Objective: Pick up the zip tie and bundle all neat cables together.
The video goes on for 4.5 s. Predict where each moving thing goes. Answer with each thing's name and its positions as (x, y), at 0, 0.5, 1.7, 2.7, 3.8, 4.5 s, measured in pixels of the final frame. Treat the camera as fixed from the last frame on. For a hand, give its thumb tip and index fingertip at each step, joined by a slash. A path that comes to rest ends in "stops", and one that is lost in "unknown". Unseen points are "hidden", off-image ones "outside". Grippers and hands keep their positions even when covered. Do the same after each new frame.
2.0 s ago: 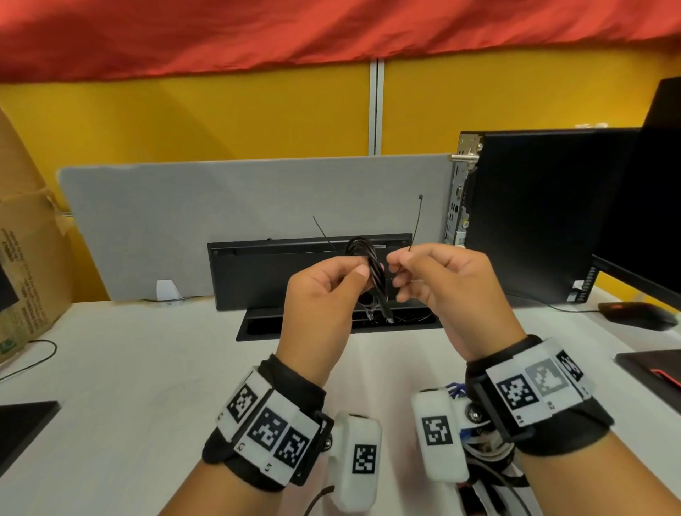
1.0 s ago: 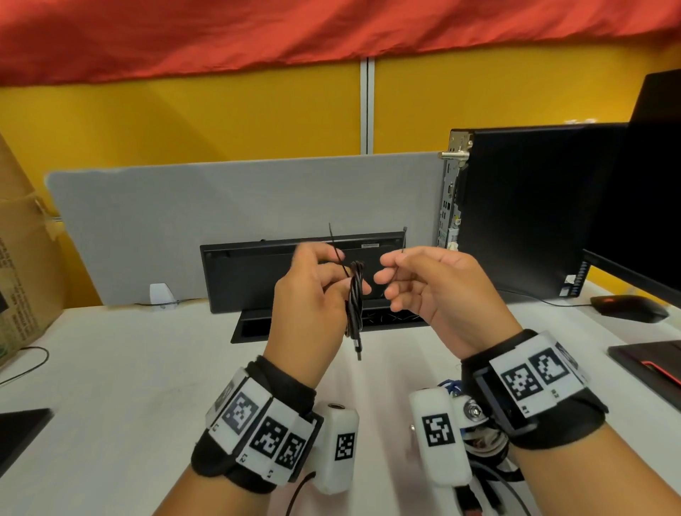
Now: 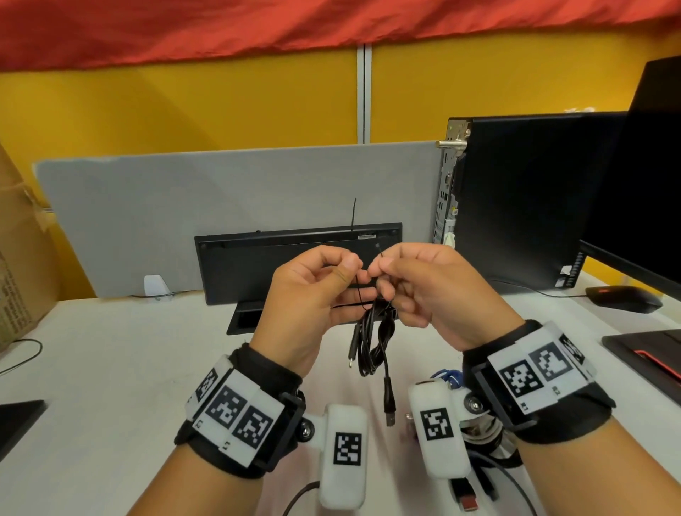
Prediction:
black zip tie: (356, 279) (407, 301) (515, 347) (469, 348) (420, 421) (512, 398)
coiled black USB cable: (372, 338) (424, 349) (549, 440) (482, 438) (456, 486) outside
coiled blue cable: (449, 379) (449, 379) (509, 333) (474, 381) outside outside
coiled whitish-grey cable: hidden hidden (522, 473) (522, 473) (522, 473) (481, 403)
left hand: (353, 261)/(362, 265) (406, 276)/(414, 279) (464, 297)/(476, 319) (437, 321)/(459, 324) (404, 382)/(415, 386) (471, 411)/(484, 412)
right hand: (384, 265)/(367, 277) (408, 291)/(404, 288) (511, 360)/(529, 381) (458, 351)/(472, 376) (431, 402)/(425, 403) (513, 414)/(510, 427)

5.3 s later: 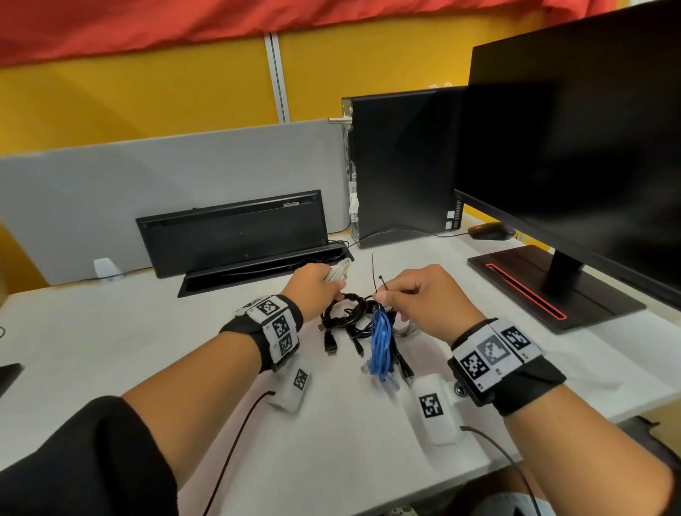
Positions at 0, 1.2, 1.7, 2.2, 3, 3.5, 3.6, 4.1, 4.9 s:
black zip tie: (376, 283) (312, 292) (314, 295) (311, 301) (322, 299) (326, 301) (328, 301) (346, 299) (382, 276)
coiled black USB cable: (397, 351) (339, 343) (339, 347) (343, 345) (343, 340) (351, 358) (352, 359) (366, 366) (405, 354)
coiled blue cable: (381, 344) (317, 353) (317, 352) (324, 355) (327, 340) (337, 357) (338, 357) (354, 364) (393, 340)
coiled whitish-grey cable: (337, 273) (300, 308) (298, 310) (304, 326) (311, 337) (322, 347) (323, 347) (337, 350) (375, 332)
left hand: (343, 278)/(336, 289) (300, 283)/(313, 302) (294, 280)/(303, 290) (298, 288)/(303, 296) (300, 288)/(306, 292) (325, 286)/(329, 293) (327, 283)/(330, 291) (348, 283)/(350, 286) (351, 313)/(346, 310)
right hand: (376, 293)/(375, 299) (313, 299)/(312, 314) (313, 299)/(310, 307) (315, 307)/(313, 319) (329, 279)/(325, 286) (341, 297)/(336, 309) (342, 301)/(337, 311) (345, 309)/(340, 311) (386, 287)/(380, 291)

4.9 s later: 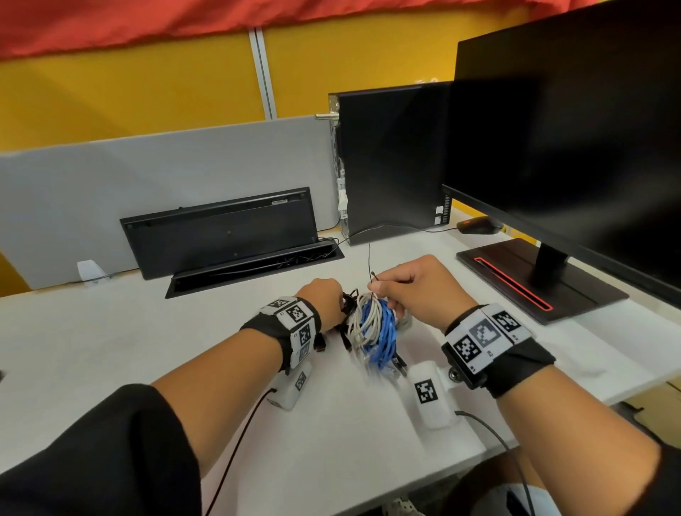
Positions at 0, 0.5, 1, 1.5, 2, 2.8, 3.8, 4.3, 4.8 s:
black zip tie: (370, 272) (365, 274) (336, 289) (318, 296) (300, 304) (327, 289) (391, 284) (387, 281) (347, 293)
coiled black USB cable: (395, 349) (395, 347) (371, 341) (357, 346) (344, 336) (361, 340) (422, 346) (423, 346) (392, 341)
coiled blue cable: (383, 335) (381, 337) (356, 344) (341, 347) (326, 346) (347, 354) (408, 354) (407, 353) (381, 349)
coiled whitish-grey cable: (365, 328) (363, 324) (338, 336) (322, 342) (309, 344) (328, 354) (387, 356) (388, 357) (363, 357)
thick coiled black cable: (346, 314) (327, 286) (325, 277) (311, 290) (300, 333) (315, 336) (372, 335) (372, 334) (348, 345)
thin coiled black cable: hidden (344, 313) hidden hidden hidden hidden (356, 304) (354, 310) (334, 274)
left hand: (342, 310)/(336, 308) (322, 269)/(328, 276) (315, 268)/(323, 266) (301, 290)/(312, 283) (296, 287)/(299, 267) (326, 272)/(328, 278) (365, 309)/(350, 318) (346, 319)/(339, 325) (315, 255)/(323, 273)
right hand: (374, 283)/(369, 287) (368, 285)/(367, 293) (340, 294)/(348, 307) (322, 301)/(332, 318) (332, 294)/(331, 298) (329, 301)/(326, 304) (389, 297)/(386, 301) (387, 296)/(385, 300) (345, 300)/(345, 309)

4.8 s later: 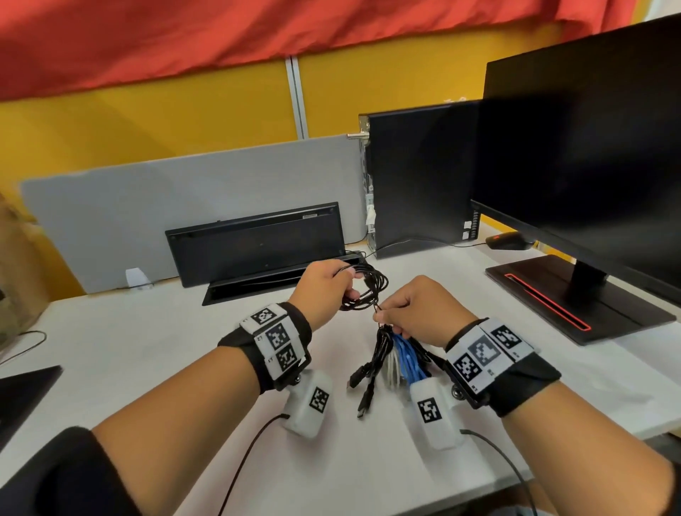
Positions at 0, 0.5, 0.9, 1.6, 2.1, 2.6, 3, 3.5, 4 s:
black zip tie: (377, 305) (341, 311) (337, 313) (325, 312) (345, 306) (372, 296) (418, 298) (440, 294) (386, 292)
coiled black USB cable: (421, 354) (390, 356) (385, 357) (369, 346) (380, 345) (396, 350) (456, 355) (479, 353) (429, 344)
coiled blue cable: (410, 362) (376, 362) (368, 364) (344, 363) (366, 360) (378, 367) (441, 370) (463, 366) (416, 357)
coiled whitish-grey cable: (392, 369) (361, 373) (354, 374) (352, 367) (350, 362) (364, 367) (426, 371) (449, 367) (401, 364)
thick coiled black cable: (377, 356) (347, 368) (340, 366) (326, 348) (334, 360) (346, 353) (403, 362) (425, 359) (380, 359)
thin coiled black cable: (364, 286) (333, 313) (328, 320) (324, 332) (333, 341) (351, 331) (403, 339) (425, 336) (378, 336)
coiled light grey cable: hidden hidden hidden hidden hidden hidden hidden (403, 316) (359, 288)
left hand: (347, 268)/(354, 285) (324, 294)/(343, 302) (324, 299)/(330, 304) (317, 292)/(318, 295) (339, 290)/(341, 296) (353, 272)/(358, 280) (399, 309)/(408, 307) (395, 326)/(397, 328) (358, 289)/(364, 292)
right hand: (375, 312)/(375, 321) (343, 319)/(345, 327) (338, 317)/(343, 327) (347, 300)/(347, 304) (347, 303)/(344, 305) (370, 305)/(367, 310) (418, 309)/(415, 316) (438, 304)/(436, 307) (385, 303)/(386, 312)

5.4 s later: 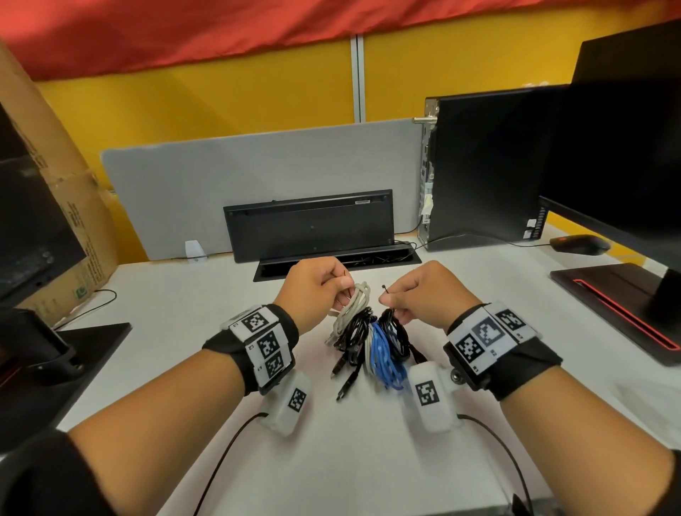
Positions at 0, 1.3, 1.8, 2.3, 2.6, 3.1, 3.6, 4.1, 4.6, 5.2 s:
black zip tie: (385, 290) (368, 282) (365, 284) (366, 285) (367, 286) (367, 287) (367, 289) (365, 285) stops
coiled light grey cable: (350, 311) (349, 326) (347, 326) (347, 327) (347, 327) (348, 329) (349, 329) (350, 329) (350, 322) (349, 323)
left hand: (343, 278)/(348, 290) (358, 288)/(363, 291) (361, 290)/(362, 296) (362, 291)/(364, 297) (363, 292)/(364, 297) (363, 293)/(363, 298) (362, 294)/(363, 297) (363, 292)/(362, 303) (359, 290)/(361, 295) (358, 290)/(362, 294)
right hand: (381, 296)/(382, 301) (369, 287)/(367, 281) (370, 286)/(362, 280) (371, 286)/(362, 279) (371, 287)/(363, 280) (370, 289)/(363, 285) (369, 292)/(363, 286) (367, 286)/(362, 286) stops

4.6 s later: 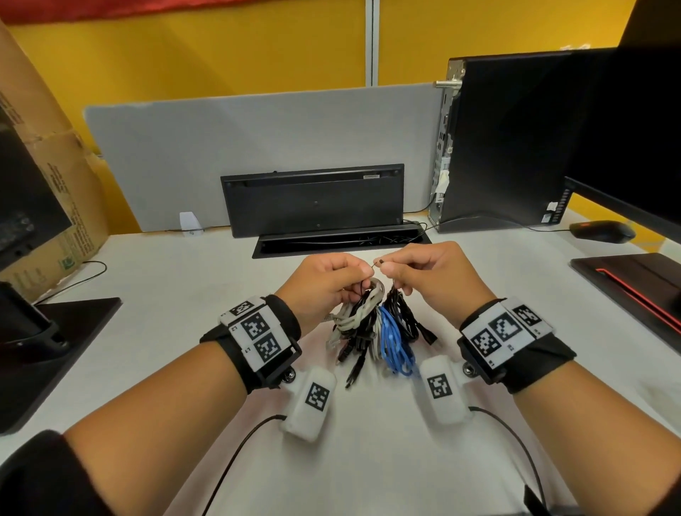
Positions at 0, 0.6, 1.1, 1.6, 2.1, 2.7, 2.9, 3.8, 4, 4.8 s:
black zip tie: (377, 264) (376, 266) (375, 270) (374, 269) (376, 274) (374, 269) (374, 262) (351, 249) (347, 250) (347, 245)
coiled black USB cable: (402, 316) (403, 319) (401, 316) (402, 316) (403, 318) (400, 315) (399, 308) (375, 294) stops
coiled blue cable: (395, 344) (392, 345) (393, 344) (393, 345) (393, 346) (391, 345) (392, 341) (367, 313) stops
coiled whitish-grey cable: (377, 340) (376, 344) (376, 343) (376, 341) (375, 344) (374, 342) (375, 344) (350, 315) stops
thick coiled black cable: (358, 347) (357, 348) (356, 347) (357, 348) (357, 348) (356, 346) (352, 341) (329, 317) stops
thin coiled black cable: (362, 328) (361, 328) (360, 327) (360, 327) (359, 327) (360, 325) (359, 322) (336, 301) stops
coiled light grey cable: (359, 307) (358, 309) (357, 309) (357, 309) (357, 308) (359, 306) (364, 302) (341, 286) stops
left hand: (369, 273)/(372, 279) (368, 273)/(373, 278) (369, 275)/(371, 282) (369, 274)/(373, 277) (368, 270)/(372, 269) (369, 267)/(373, 270) (370, 278)/(369, 284) (345, 263)/(346, 269) stops
right hand: (383, 266)/(376, 260) (381, 268)/(373, 264) (376, 271)/(369, 265) (375, 271)/(377, 267) (379, 267)/(380, 278) (377, 264)/(383, 278) (382, 246)/(391, 251) (363, 220)/(367, 226) (366, 217)/(363, 232) (341, 212)/(349, 228)

